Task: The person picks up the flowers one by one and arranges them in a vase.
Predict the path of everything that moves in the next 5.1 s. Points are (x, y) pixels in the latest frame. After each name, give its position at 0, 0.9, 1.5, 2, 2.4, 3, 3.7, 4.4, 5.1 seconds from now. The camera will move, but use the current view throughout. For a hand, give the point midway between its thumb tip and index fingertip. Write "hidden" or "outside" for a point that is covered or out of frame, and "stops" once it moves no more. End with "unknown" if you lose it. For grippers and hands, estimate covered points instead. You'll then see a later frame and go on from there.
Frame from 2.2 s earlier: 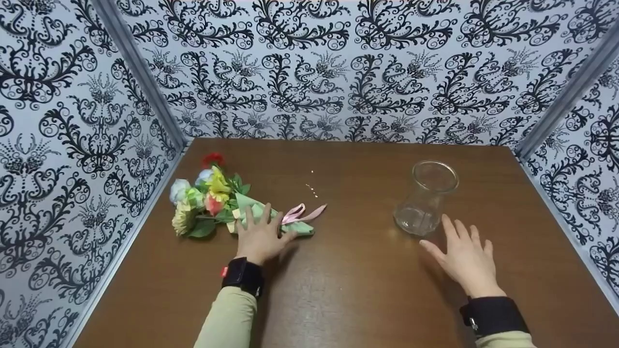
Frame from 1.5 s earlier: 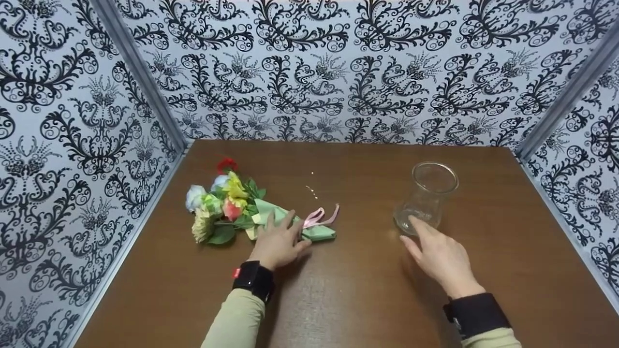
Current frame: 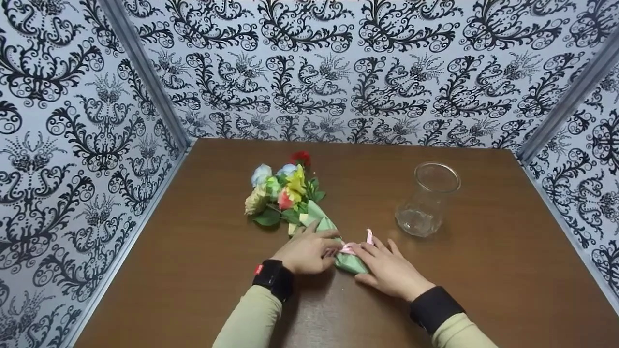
green and yellow wrapping paper: (327, 235) (334, 240) (337, 242) (332, 240) stops
pink ribbon: (349, 247) (346, 258) (346, 258) (339, 254) stops
cream flower with stem: (256, 202) (275, 189) (286, 183) stops
bunch of colorful flowers: (289, 185) (311, 181) (321, 179) stops
left hand: (340, 256) (340, 257) (339, 256) (313, 242) (316, 251) (319, 243) (324, 249) stops
right hand: (354, 265) (359, 270) (357, 270) (360, 257) (362, 249) (372, 250) (366, 272) (376, 284) (366, 289)

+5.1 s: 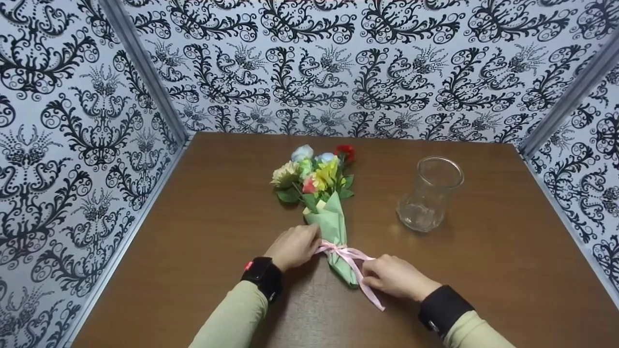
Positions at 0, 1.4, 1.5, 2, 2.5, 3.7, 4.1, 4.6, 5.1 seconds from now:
left hand: (320, 244) (295, 239) (292, 239) (272, 236) (258, 233) (227, 228) (220, 230) (222, 227) (274, 225)
right hand: (367, 284) (376, 277) (377, 275) (382, 266) (385, 261) (412, 253) (428, 250) (432, 248) (413, 237)

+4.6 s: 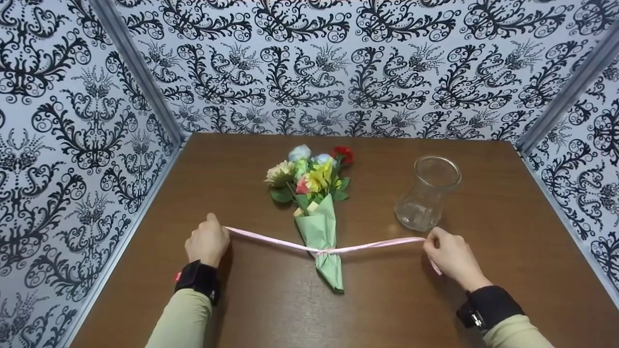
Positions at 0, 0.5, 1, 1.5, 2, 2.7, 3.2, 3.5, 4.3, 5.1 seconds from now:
green and yellow wrapping paper: (321, 238) (321, 238) (321, 238) (326, 232) (327, 232) (324, 230) (326, 230) (330, 227) (330, 220) (334, 216)
pink ribbon: (326, 251) (328, 252) (329, 253) (334, 250) (334, 250) (334, 244) (336, 242) (337, 239) (340, 233) (346, 230)
left hand: (218, 229) (271, 226) (316, 257) (327, 254) (329, 253) (331, 247) (328, 246) (325, 247) (315, 245) (314, 242)
right hand: (430, 247) (410, 237) (361, 246) (342, 253) (342, 255) (341, 247) (340, 247) (342, 244) (362, 228) (376, 224)

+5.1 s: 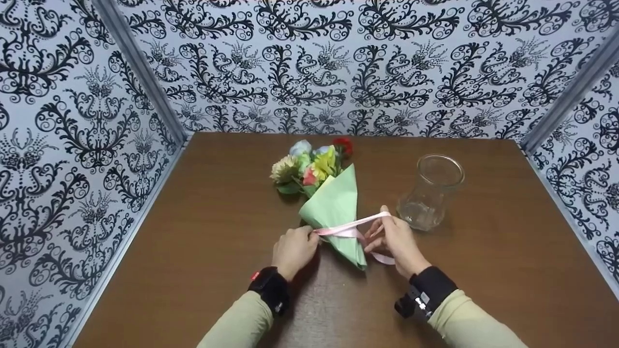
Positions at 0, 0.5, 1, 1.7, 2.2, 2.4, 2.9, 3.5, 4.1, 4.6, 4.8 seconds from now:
green and yellow wrapping paper: (336, 216) (332, 221) (338, 221) (332, 230) (330, 231) (331, 231) (332, 232) (331, 232) (329, 230) (329, 227) (326, 225)
pink ribbon: (348, 229) (363, 248) (370, 255) (373, 255) (338, 258) stops
cream flower with stem: (283, 169) (284, 168) (284, 168) (284, 168) (284, 168) (284, 168) (284, 168) (284, 164) (303, 143) (283, 153) (280, 156)
left hand: (316, 241) (311, 232) (301, 207) (286, 222) (282, 234) (288, 246) (280, 269) (266, 271) (249, 268) (266, 258) (277, 252)
right hand: (378, 223) (386, 220) (410, 213) (436, 240) (427, 232) (387, 250) (358, 257) (358, 262) (364, 255) (363, 253) (362, 248)

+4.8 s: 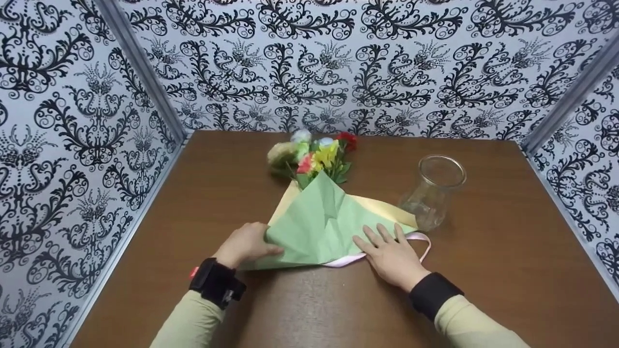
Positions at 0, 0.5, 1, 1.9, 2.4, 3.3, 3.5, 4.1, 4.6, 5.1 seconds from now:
green and yellow wrapping paper: (327, 225) (322, 220) (314, 222) (319, 227) (327, 234) (332, 239) (331, 241) (327, 233) (331, 227) (329, 227)
left hand: (278, 251) (271, 257) (277, 271) (311, 272) (326, 286) (288, 261) (287, 261) (286, 250) (289, 241) (289, 241)
right hand: (362, 248) (352, 242) (347, 232) (376, 194) (381, 217) (399, 258) (398, 266) (393, 267) (395, 259) (396, 258)

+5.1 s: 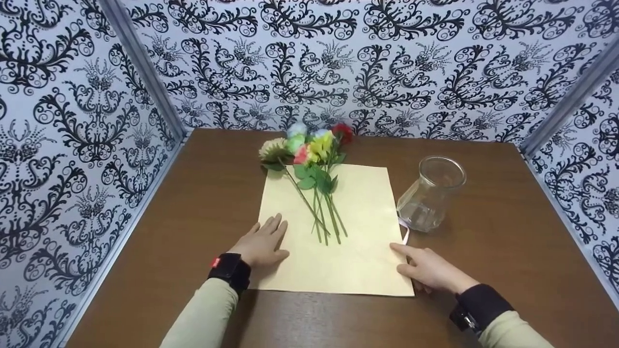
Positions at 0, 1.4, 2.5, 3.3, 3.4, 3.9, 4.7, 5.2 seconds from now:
cream flower with stem: (273, 150) (274, 150) (276, 160) (283, 168) stops
left hand: (288, 240) (315, 211) (308, 231) (301, 229) (299, 225) (297, 222) (299, 216) (298, 212)
right hand: (396, 258) (437, 200) (433, 200) stops

